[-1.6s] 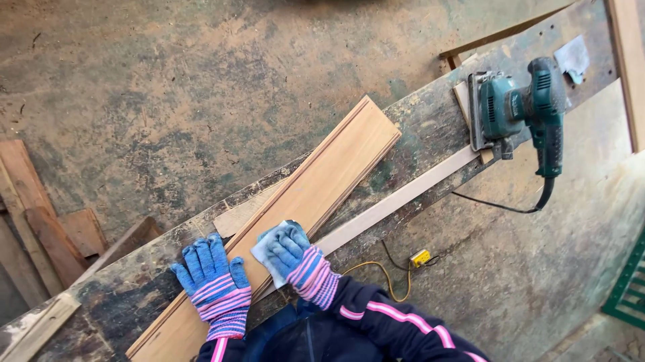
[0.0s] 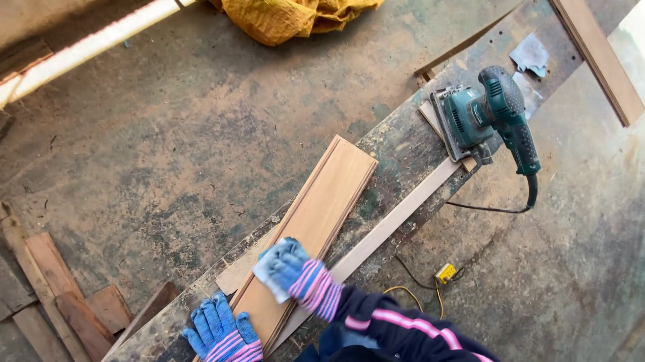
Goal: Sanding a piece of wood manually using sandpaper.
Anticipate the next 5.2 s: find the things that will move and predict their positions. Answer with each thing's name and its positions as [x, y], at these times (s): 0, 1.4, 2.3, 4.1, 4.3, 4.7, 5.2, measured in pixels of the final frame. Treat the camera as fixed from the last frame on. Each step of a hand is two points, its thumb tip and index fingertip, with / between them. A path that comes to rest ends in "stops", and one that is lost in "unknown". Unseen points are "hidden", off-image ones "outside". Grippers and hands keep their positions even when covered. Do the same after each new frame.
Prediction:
folded blue-grey sandpaper: [274, 269] [348, 175] [251, 345] [264, 326] [310, 251] [361, 205] [296, 255]
left hand: [239, 311]/[212, 291] [243, 315]/[216, 295] [212, 358]/[172, 353] outside/[218, 338] outside/[219, 336] [243, 361]/[220, 333] [246, 360]/[223, 333]
right hand: [282, 274]/[273, 261] [320, 234]/[318, 218] [274, 325]/[259, 314] [281, 325]/[276, 307] [298, 259]/[313, 245] [362, 205]/[374, 205] [309, 264]/[294, 249]

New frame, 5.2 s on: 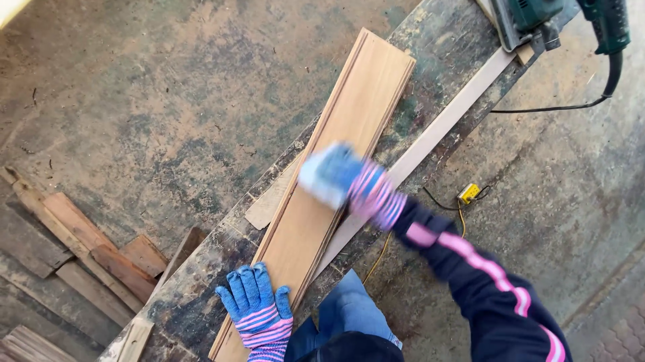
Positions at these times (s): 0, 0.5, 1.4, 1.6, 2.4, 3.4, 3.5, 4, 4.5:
folded blue-grey sandpaper: [324, 177] [332, 212] [335, 204] [382, 90] [338, 172] [283, 245] [307, 210] [328, 216] [337, 201]
right hand: [339, 186]/[320, 170] [337, 212]/[320, 197] [342, 204]/[327, 188] [387, 110]/[374, 95] [352, 171]/[331, 159] [295, 241]/[277, 232] [315, 213]/[297, 200] [332, 208]/[319, 201] [343, 209]/[332, 197]

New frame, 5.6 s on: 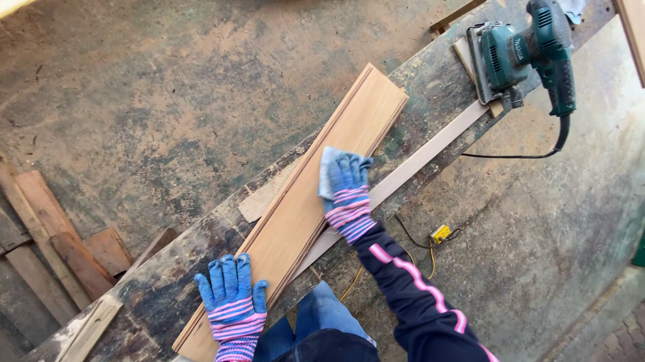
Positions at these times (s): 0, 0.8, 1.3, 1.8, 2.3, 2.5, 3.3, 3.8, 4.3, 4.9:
folded blue-grey sandpaper: [336, 173] [336, 148] [350, 159] [328, 175] [282, 215] [305, 177] [335, 202] [315, 236] [313, 300] [288, 353]
left hand: [265, 282]/[241, 256] [267, 280]/[242, 254] [267, 279]/[243, 253] [268, 280]/[243, 254] [267, 280]/[245, 254] [266, 282]/[244, 255] [264, 282]/[243, 256] [271, 292]/[231, 265] [290, 310]/[292, 303] outside/[277, 354]
right hand: [324, 193]/[332, 162] [322, 160]/[337, 135] [337, 170]/[349, 144] [325, 186]/[329, 164] [294, 219]/[286, 191] [315, 187]/[313, 168] [338, 195]/[327, 185] [327, 223]/[311, 218] [330, 303]/[330, 255] outside/[318, 333]

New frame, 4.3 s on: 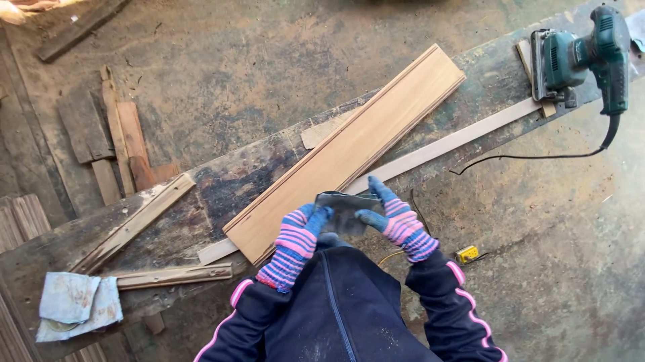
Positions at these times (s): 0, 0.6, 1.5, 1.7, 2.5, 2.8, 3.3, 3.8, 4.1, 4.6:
folded blue-grey sandpaper: [346, 212] [321, 232] [426, 116] [429, 114] [425, 101] [370, 152] [366, 146] [385, 110] [407, 79] [404, 122]
left hand: [326, 211]/[328, 211] [309, 240]/[311, 233] [435, 152]/[433, 138] [450, 150]/[439, 128] [288, 191]/[253, 190] [290, 190]/[255, 191] [290, 183]/[254, 184] [291, 178]/[252, 178] stops
right hand: [360, 216]/[368, 183] [356, 254]/[347, 230] [443, 129]/[422, 103] [446, 115]/[435, 105] [421, 118]/[407, 107] [381, 158]/[364, 146] [380, 153]/[362, 137] [395, 120]/[382, 106] [404, 99]/[393, 81] [409, 136]/[391, 128]

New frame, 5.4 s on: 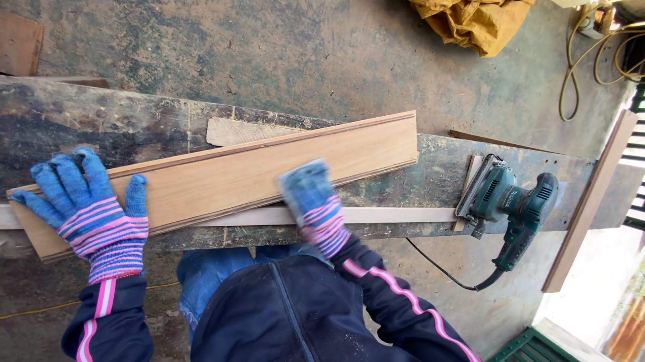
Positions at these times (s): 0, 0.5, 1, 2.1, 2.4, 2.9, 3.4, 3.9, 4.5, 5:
folded blue-grey sandpaper: [303, 186] [311, 167] [354, 156] [323, 181] [377, 160] [248, 184] [73, 233] [57, 235] [46, 200] [246, 159]
left hand: [145, 183]/[80, 152] [143, 183]/[81, 151] [142, 176]/[79, 148] [144, 179]/[83, 150] [142, 181]/[82, 153] [67, 205]/[6, 168] [55, 197]/[34, 184] [41, 195]/[39, 186] [52, 251]/[68, 267] [53, 242]/[76, 251]
right hand: [310, 200]/[303, 174] [313, 179]/[313, 153] [331, 166]/[345, 138] [322, 189]/[319, 165] [360, 171]/[367, 147] [261, 217]/[224, 190] [110, 251]/[65, 242] [75, 254]/[38, 239] [84, 237]/[27, 207] [260, 183]/[226, 169]

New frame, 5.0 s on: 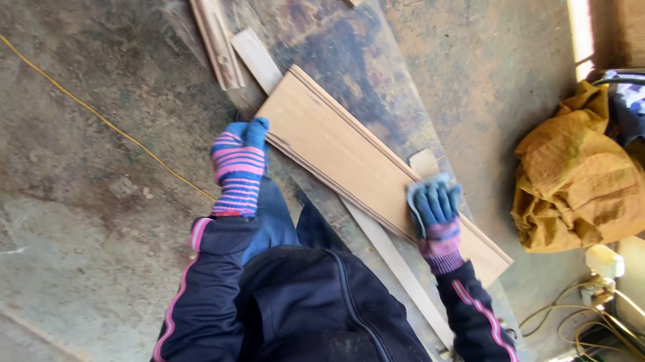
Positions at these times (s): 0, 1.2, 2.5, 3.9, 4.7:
folded blue-grey sandpaper: [429, 201] [370, 185] [366, 213] [349, 181] [373, 165]
left hand: [265, 119]/[258, 135] [266, 122]/[258, 138] [263, 120]/[247, 127] [262, 123]/[251, 132] [263, 125]/[251, 138]
right hand: [414, 221]/[411, 193] [365, 203]/[352, 177] [357, 227]/[346, 206] [342, 194]/[331, 174] [355, 172]/[354, 149]

